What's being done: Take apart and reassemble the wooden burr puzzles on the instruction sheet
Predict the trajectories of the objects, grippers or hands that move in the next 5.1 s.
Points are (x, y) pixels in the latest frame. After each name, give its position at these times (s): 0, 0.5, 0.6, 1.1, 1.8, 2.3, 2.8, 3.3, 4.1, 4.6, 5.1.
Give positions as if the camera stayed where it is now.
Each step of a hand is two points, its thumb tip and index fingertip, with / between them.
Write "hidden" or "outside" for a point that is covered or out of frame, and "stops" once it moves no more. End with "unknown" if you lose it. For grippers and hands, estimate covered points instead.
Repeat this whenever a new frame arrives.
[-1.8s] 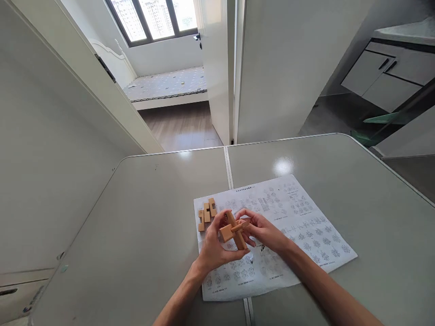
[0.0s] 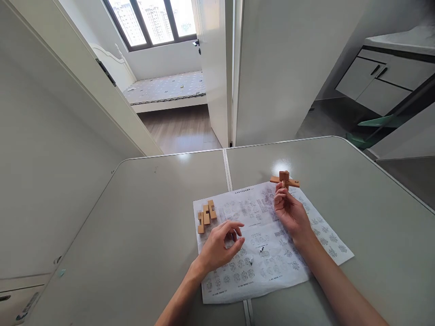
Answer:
left hand: (243, 239)/(245, 229) (241, 240)/(245, 233) (241, 241)/(245, 233) (238, 238)/(242, 234) (236, 231)/(237, 234) (215, 213)/(209, 203) (214, 214)/(205, 201) stops
right hand: (281, 190)/(286, 180) (284, 188)/(286, 181) (284, 187)/(285, 182) (259, 198)/(258, 200) (245, 206)/(246, 211) (244, 208)/(244, 213) stops

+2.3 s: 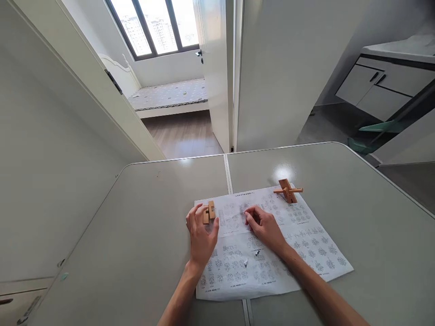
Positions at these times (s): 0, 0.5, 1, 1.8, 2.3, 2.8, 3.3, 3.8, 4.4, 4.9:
light wooden piece with wide notch: (201, 225) (201, 225) (201, 225) (201, 225) (201, 225) (201, 225) hidden hidden (224, 220) (215, 206)
light wooden piece with small notch: (206, 216) (206, 216) (206, 216) (206, 216) (206, 216) (206, 216) (206, 216) (209, 219) (231, 224) (226, 218)
light wooden notched piece: (211, 210) (211, 210) (211, 210) (211, 210) (211, 210) (211, 210) (211, 210) (215, 217) (240, 224) (239, 222)
left hand: (216, 218)/(210, 208) (215, 219)/(207, 206) (215, 221)/(207, 207) (214, 222)/(206, 208) (215, 222)/(205, 207) (215, 221)/(205, 206) (218, 224)/(215, 201) (226, 231)/(218, 204) (246, 250)/(238, 209) (225, 235)/(222, 207)
right hand: (245, 213)/(245, 218) (245, 214)/(244, 219) (246, 214)/(244, 218) (246, 216)/(245, 220) (245, 215)/(244, 220) (245, 216)/(244, 219) (245, 215)/(244, 220) (244, 216)/(244, 220) (245, 215)/(244, 220) (238, 235)/(236, 213)

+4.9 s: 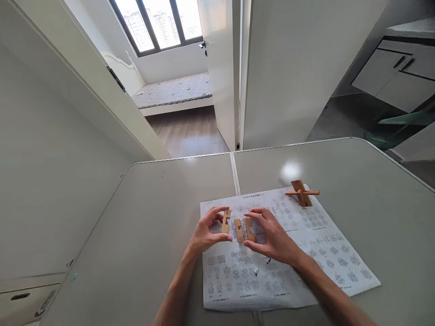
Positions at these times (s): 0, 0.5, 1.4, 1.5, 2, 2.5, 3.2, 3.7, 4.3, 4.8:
light wooden piece with wide notch: (226, 221) (226, 212) (229, 213) (229, 214) (238, 226) (235, 220) (225, 223) (227, 217) (235, 215) (235, 215)
light wooden notched piece: (250, 230) (254, 220) (245, 225) (241, 231) (235, 239) (238, 238) (250, 220) (250, 217) (241, 221) (236, 223)
left hand: (234, 241)/(230, 209) (219, 215)/(228, 204) (223, 213)/(234, 216) (224, 214)/(234, 217) (234, 223)/(243, 226) (237, 229)/(240, 216) (228, 218)/(235, 225) (231, 222)/(237, 213) (239, 226)/(243, 232) (243, 229)/(244, 233)
right hand: (247, 240)/(244, 217) (249, 230)/(250, 208) (247, 231)/(244, 221) (247, 233)/(242, 226) (245, 241)/(236, 235) (245, 235)/(242, 229) (254, 219)/(255, 217) (257, 215)/(249, 214) (247, 228)/(246, 221) (249, 229)/(245, 229)

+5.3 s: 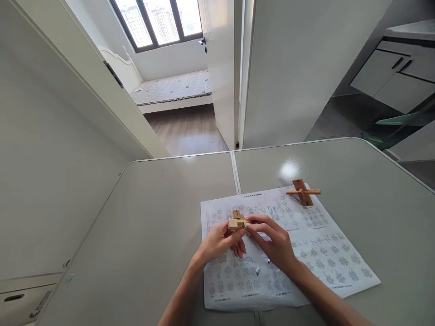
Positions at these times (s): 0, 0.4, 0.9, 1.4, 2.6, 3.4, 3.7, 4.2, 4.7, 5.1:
light wooden piece with wide notch: (237, 216) (237, 216) (237, 216) (241, 220) (243, 222) (240, 225) (240, 227) (244, 231) (246, 235) (247, 235)
light wooden notched piece: (238, 224) (237, 225) (237, 222) (241, 225) (240, 227) (251, 226) (246, 226) stops
left hand: (245, 230)/(246, 236) (244, 231)/(243, 236) (233, 217)/(238, 228) (237, 223)/(241, 229) (238, 227)/(237, 234) (245, 230)/(243, 231) (246, 232)/(242, 233) (240, 225)/(239, 237) (243, 227)/(238, 239) (243, 225)/(245, 224)
right hand: (252, 229)/(246, 231) (251, 231)/(245, 233) (246, 236)/(242, 224) (247, 231)/(245, 235) (246, 233)/(246, 237) (249, 233)/(247, 222) (252, 229)/(248, 222) (250, 229)/(246, 228) (249, 230)/(243, 230) (250, 225)/(246, 229)

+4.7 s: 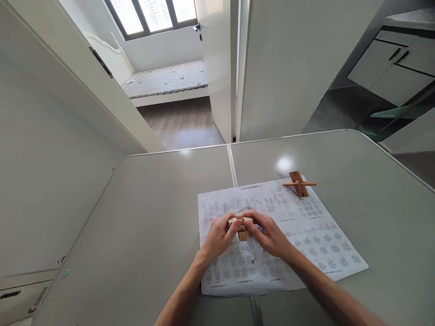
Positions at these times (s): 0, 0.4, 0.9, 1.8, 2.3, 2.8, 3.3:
light wooden piece with wide notch: (242, 227) (243, 227) (240, 224) (243, 227) (244, 229) (226, 209) (232, 215)
light wooden piece with small notch: (246, 230) (246, 230) (246, 230) (246, 230) (246, 230) (246, 230) (256, 210)
light wooden notched piece: (241, 220) (241, 219) (240, 217) (239, 220) (239, 222) (222, 204) (228, 207)
left hand: (239, 219)/(234, 232) (239, 218)/(241, 217) (237, 216)/(242, 215) (252, 238)/(241, 215) (252, 240)/(242, 215) (235, 216)/(223, 199) (240, 221)/(227, 202)
right hand: (245, 222)/(239, 222) (246, 217)/(242, 222) (247, 219)/(239, 211) (248, 218)/(243, 214) (250, 218)/(247, 217) (242, 238)/(238, 210) (267, 202)/(243, 204)

